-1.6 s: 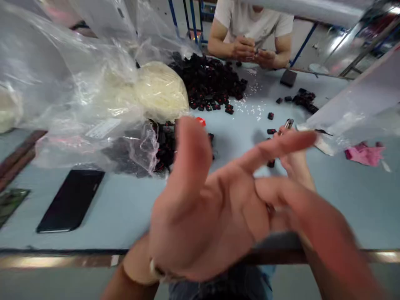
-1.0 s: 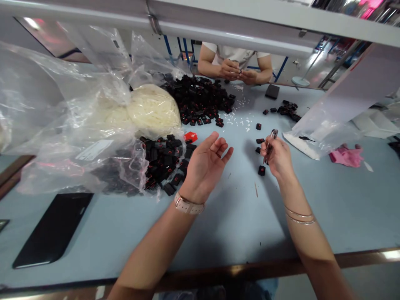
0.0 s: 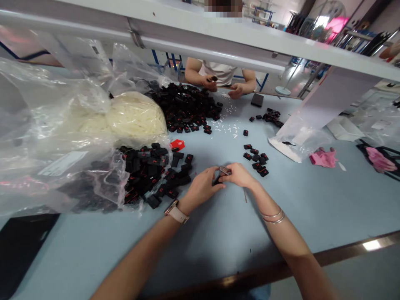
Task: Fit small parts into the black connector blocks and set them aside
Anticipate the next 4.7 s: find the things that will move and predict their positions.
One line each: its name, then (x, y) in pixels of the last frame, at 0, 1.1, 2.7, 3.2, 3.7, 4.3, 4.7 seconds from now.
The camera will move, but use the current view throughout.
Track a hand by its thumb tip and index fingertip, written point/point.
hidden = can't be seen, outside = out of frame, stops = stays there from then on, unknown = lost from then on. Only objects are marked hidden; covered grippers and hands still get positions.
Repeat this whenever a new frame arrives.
metal thread snips: (224, 172) (221, 157) hidden hidden (245, 169) (227, 172) (225, 173)
black connector block: (216, 178) (209, 191) hidden hidden (208, 191) (208, 189) (204, 185)
left hand: (222, 185)/(220, 173) (211, 193)/(217, 185) unknown
right hand: (220, 181)/(223, 181) (219, 159)/(220, 162) unknown

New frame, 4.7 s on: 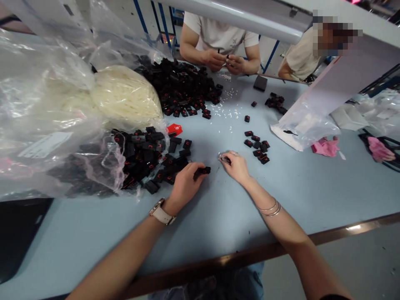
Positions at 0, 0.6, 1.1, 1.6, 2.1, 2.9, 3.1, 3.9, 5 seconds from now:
metal thread snips: (225, 159) (214, 174) (220, 167) (217, 171) (215, 172) (213, 178) (218, 174) (219, 166) (214, 169)
left hand: (205, 173)/(205, 170) (201, 177)/(210, 162) (202, 171)/(206, 167) (202, 173)/(203, 171) stops
right hand: (222, 160)/(219, 159) (211, 175)/(205, 173) (210, 166)/(209, 167) (211, 171)/(206, 171) (211, 173)/(205, 174) (211, 176)/(204, 174) (215, 171)/(209, 168) (210, 166)/(208, 168) (207, 172)/(207, 168)

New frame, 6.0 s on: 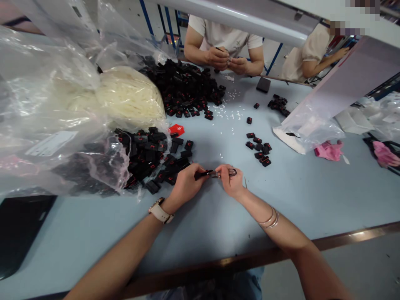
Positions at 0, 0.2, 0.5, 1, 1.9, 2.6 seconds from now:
metal thread snips: (225, 173) (225, 173) (224, 173) (220, 174) (223, 173) (230, 164)
black connector block: (203, 174) (203, 174) (203, 174) (203, 175) (203, 174) (194, 159)
left hand: (207, 175)/(205, 175) (206, 175)/(204, 175) (206, 175)/(204, 175) (207, 175)/(204, 176) (206, 175)/(204, 175) (194, 162)/(190, 164)
right hand: (223, 168)/(214, 172) (222, 169)/(214, 172) (221, 168)/(213, 173) (214, 169)/(209, 173) (219, 168)/(212, 173) (236, 153)/(225, 163)

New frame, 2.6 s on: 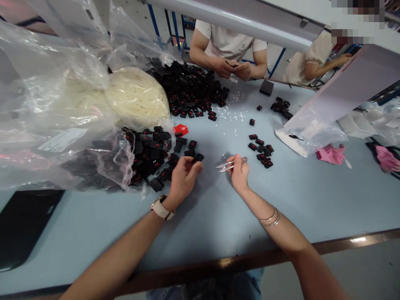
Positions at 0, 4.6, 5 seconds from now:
metal thread snips: (233, 164) (213, 154) (211, 158)
left hand: (197, 161)/(193, 164) (204, 167)/(200, 171) (205, 168)/(202, 170)
right hand: (239, 154)/(227, 164) (219, 156)/(220, 145) (214, 150)/(216, 144)

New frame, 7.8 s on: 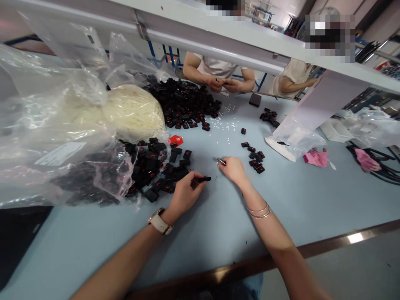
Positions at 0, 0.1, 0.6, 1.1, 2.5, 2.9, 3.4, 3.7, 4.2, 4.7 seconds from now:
metal thread snips: (221, 162) (220, 162) (214, 181) (212, 185) (219, 165) (219, 166) (215, 182) (213, 186) stops
right hand: (220, 165)/(220, 168) (220, 164)/(220, 168) (211, 181)/(206, 180) (212, 184)/(207, 183) (220, 167)/(215, 165) (220, 167)/(215, 165) (215, 182)/(208, 179) stops

